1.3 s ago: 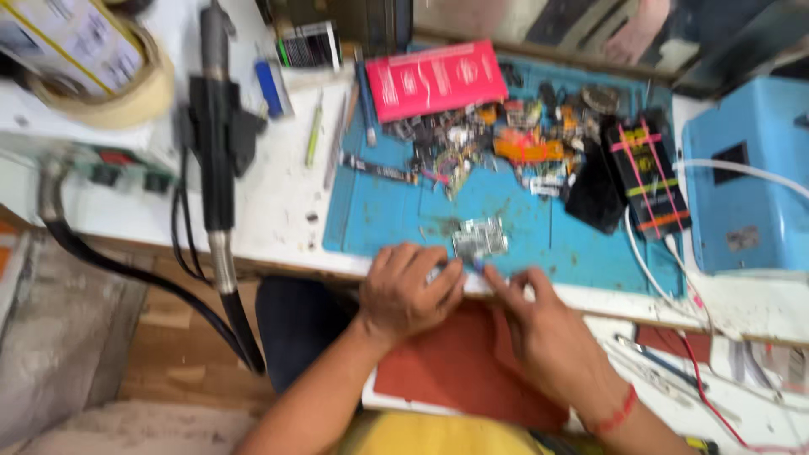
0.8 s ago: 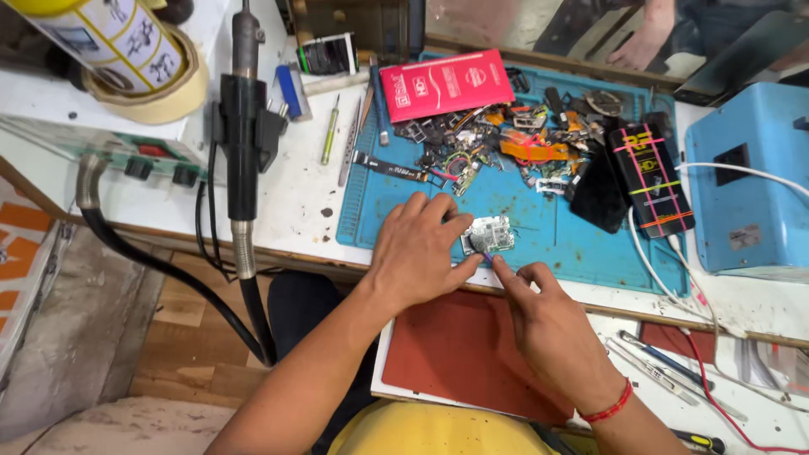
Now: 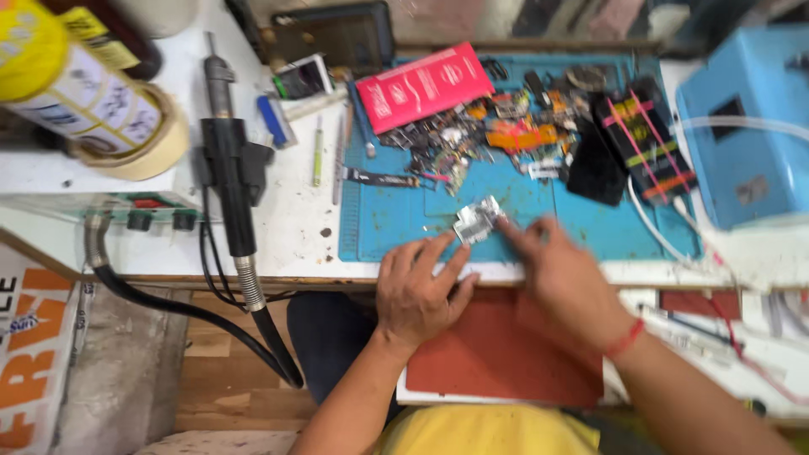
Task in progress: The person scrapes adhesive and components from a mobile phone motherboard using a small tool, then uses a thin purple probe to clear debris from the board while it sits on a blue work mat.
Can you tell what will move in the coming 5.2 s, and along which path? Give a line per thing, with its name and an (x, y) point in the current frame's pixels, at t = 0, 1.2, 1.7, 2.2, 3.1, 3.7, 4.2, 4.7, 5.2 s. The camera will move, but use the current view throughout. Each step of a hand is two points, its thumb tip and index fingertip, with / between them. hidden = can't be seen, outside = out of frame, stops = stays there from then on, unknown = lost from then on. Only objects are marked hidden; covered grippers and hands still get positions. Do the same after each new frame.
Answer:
thin purple-handled cleaning tool: (501, 222) (477, 246) (482, 230) (494, 245) (498, 211) (478, 232) (491, 225) (494, 210) (492, 217)
left hand: (472, 274)/(465, 246) (474, 266)/(470, 248) (473, 268)/(468, 248) (476, 272)/(472, 249) (470, 242)/(450, 215) (471, 260)/(464, 241) stops
right hand: (528, 265)/(498, 213) (502, 290)/(482, 243) (512, 272)/(485, 229) (526, 290)/(492, 243) (526, 251)/(504, 210) (517, 277)/(483, 230) (521, 258)/(489, 219) (534, 248)/(502, 208) (538, 264)/(503, 213)

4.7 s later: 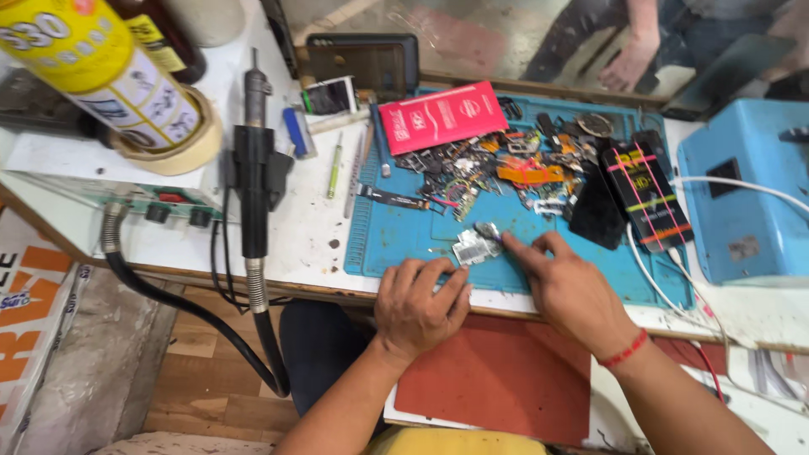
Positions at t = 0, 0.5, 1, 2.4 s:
thin purple-handled cleaning tool: (498, 235) (495, 242) (494, 258) (490, 264)
right hand: (533, 276)/(505, 234) (536, 291)/(506, 239) (520, 317)/(495, 251) (522, 317)/(488, 264)

